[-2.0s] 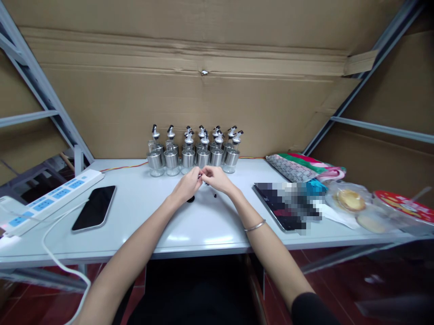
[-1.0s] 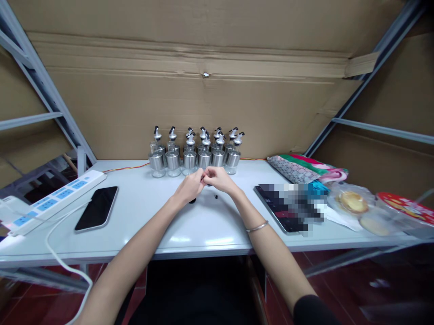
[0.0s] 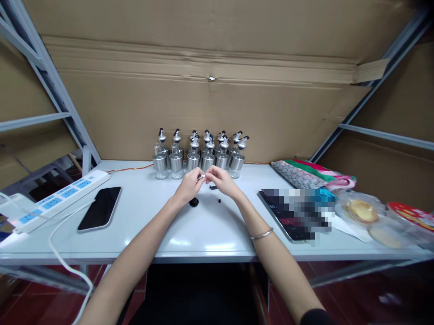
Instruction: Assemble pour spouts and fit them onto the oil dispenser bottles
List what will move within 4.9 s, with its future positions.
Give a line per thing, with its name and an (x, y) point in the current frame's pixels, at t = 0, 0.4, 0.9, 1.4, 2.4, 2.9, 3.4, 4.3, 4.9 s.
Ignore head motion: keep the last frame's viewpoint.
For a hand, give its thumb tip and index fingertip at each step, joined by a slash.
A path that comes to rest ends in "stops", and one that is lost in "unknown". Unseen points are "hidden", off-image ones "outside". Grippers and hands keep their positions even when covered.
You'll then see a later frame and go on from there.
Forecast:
silver metal spout cover: (203, 178) (204, 178) (207, 177) (209, 177) (201, 178) (199, 176) (198, 175) (193, 173) (194, 172)
black round spout base: hidden hidden hidden hidden (199, 182) (197, 180) (196, 179) (192, 177) (193, 177)
left hand: (205, 177)/(203, 180) (206, 179)/(206, 179) (209, 179)/(209, 177) (211, 179)/(210, 178) (206, 170)/(204, 176) (201, 168)/(201, 171) (201, 167)/(200, 170) (195, 164)/(195, 168) (194, 164)/(194, 168)
right hand: (205, 174)/(207, 177) (206, 171)/(210, 181) (207, 169)/(215, 179) (210, 168)/(218, 179) (210, 167)/(214, 174) (206, 174)/(205, 173) (206, 176)/(204, 174) (222, 196)/(221, 197) (214, 197)/(220, 200)

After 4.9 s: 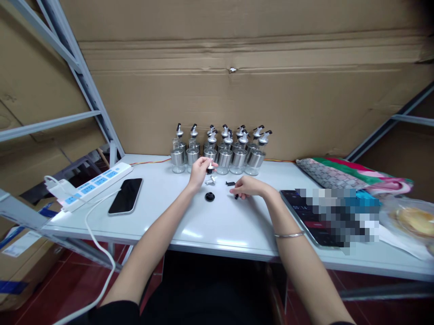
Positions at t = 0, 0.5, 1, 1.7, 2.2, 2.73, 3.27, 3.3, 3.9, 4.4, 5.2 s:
silver metal spout cover: (211, 167) (218, 169) (223, 168) (222, 169) (221, 170) (222, 172) (221, 173) stops
black round spout base: (210, 172) (221, 172) (227, 169) (228, 170) (227, 170) hidden hidden hidden hidden (227, 173) (227, 175)
left hand: (212, 158)/(211, 162) (215, 163)/(214, 165) (221, 168)/(217, 169) (228, 175)/(227, 165) (227, 176)/(227, 166) (228, 177)/(223, 170) (231, 175)/(222, 178) (230, 174)/(222, 179) (226, 173)/(219, 183) (230, 179)/(223, 173) (227, 181)/(226, 172)
right hand: (231, 193)/(237, 196) (222, 172)/(223, 176) (225, 166)/(224, 166) (228, 168)/(228, 169) (226, 167)/(227, 170) (224, 162)/(227, 177) (224, 162)/(229, 178) (224, 162)/(229, 178) (228, 169)/(234, 184) (229, 164)/(231, 178) (227, 164)/(228, 179)

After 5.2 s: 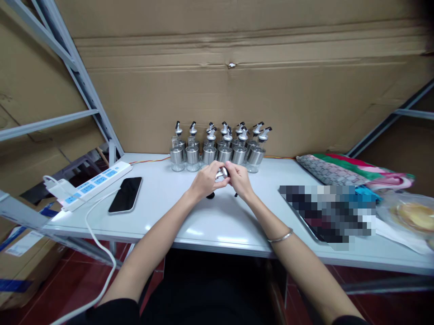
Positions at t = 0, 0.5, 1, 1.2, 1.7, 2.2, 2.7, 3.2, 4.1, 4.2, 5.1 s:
silver metal spout cover: (221, 173) (222, 173) (223, 172) (222, 174) (219, 182) (216, 171) (215, 170) (212, 172) stops
black round spout base: (227, 172) (227, 172) (226, 176) (226, 178) (224, 182) (224, 171) (221, 169) (217, 172) stops
left hand: (227, 178)/(226, 169) (230, 178)/(225, 172) (230, 182)/(220, 173) (230, 183)/(219, 174) (226, 181)/(220, 181) (225, 178)/(222, 167) (220, 173)/(222, 167) (217, 178)/(217, 171) (213, 182)/(210, 171) (213, 182)/(210, 173) (215, 179)/(216, 173)
right hand: (226, 162)/(227, 176) (224, 159)/(229, 177) (223, 162)/(231, 178) (223, 165)/(230, 181) (227, 171)/(230, 184) (232, 160)/(234, 173) (220, 166)/(221, 170) (218, 175)/(219, 172) (215, 180)/(213, 177) (215, 180)/(213, 177) (216, 177)/(219, 175)

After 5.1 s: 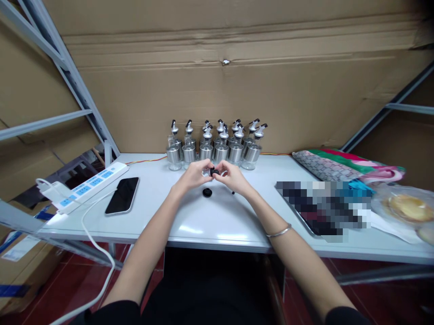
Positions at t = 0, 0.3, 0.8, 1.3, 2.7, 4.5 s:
black round spout base: (213, 172) (212, 171) (210, 169) (218, 163) (212, 192) (212, 192)
glass and steel oil bottle: (206, 154) (206, 154) (206, 154) (206, 154) (206, 154) (246, 157)
silver pour spout with black tip: (207, 134) (207, 134) (207, 134) (207, 134) (207, 134) (250, 134)
left hand: (213, 177)/(213, 171) (212, 177)/(211, 170) (211, 176)/(210, 168) (205, 169)/(204, 164) (203, 177)/(211, 169) (268, 136)/(250, 118)
right hand: (213, 175)/(217, 173) (213, 176)/(215, 175) (215, 174)/(210, 173) (221, 166)/(218, 161) (220, 181)/(212, 177) (223, 163)/(233, 146)

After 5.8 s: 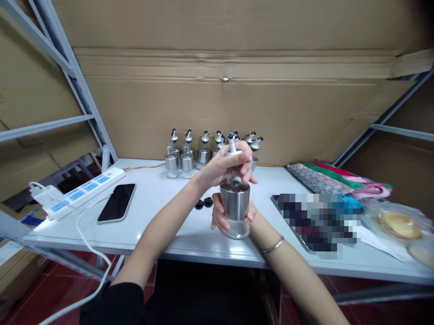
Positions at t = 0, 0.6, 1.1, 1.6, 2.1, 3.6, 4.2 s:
glass and steel oil bottle: (235, 206) (236, 175) (226, 184) (213, 161) (203, 160) (203, 164) (203, 164)
silver pour spout with black tip: (233, 150) (214, 140) (214, 150) (200, 136) (202, 144) (167, 186) (202, 186)
left hand: (252, 151)/(246, 160) (235, 147)/(229, 149) (228, 165)/(221, 166) (215, 144)/(208, 147) (203, 146)/(202, 147) (175, 191)/(165, 193) (207, 188)/(206, 183)
right hand: (254, 220)/(223, 211) (240, 178)/(221, 175) (232, 185)/(211, 185) (236, 163)/(228, 162) (236, 164)/(233, 162) (230, 165)/(227, 164) (207, 185)/(206, 183)

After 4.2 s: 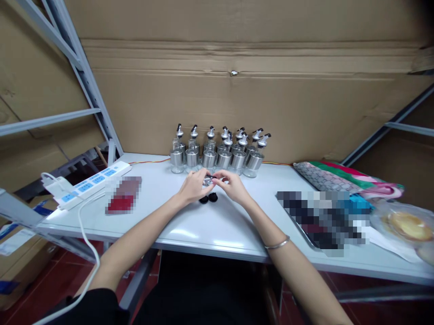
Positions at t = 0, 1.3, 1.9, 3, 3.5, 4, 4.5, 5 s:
silver pour spout with black tip: (207, 181) (194, 164) (198, 166) (198, 172) (197, 170) (195, 172) (195, 176) (196, 176)
left hand: (212, 183)/(211, 178) (196, 166)/(199, 159) (199, 169)/(202, 159) (203, 177)/(203, 169) (199, 175)/(200, 169) (193, 178)/(198, 167) (192, 179)/(196, 177) (193, 177)/(197, 176)
right hand: (212, 180)/(211, 178) (322, 214)/(348, 208) (323, 213)/(354, 214) (324, 214)/(350, 211) (323, 215)/(349, 213) (323, 215)/(345, 214) stops

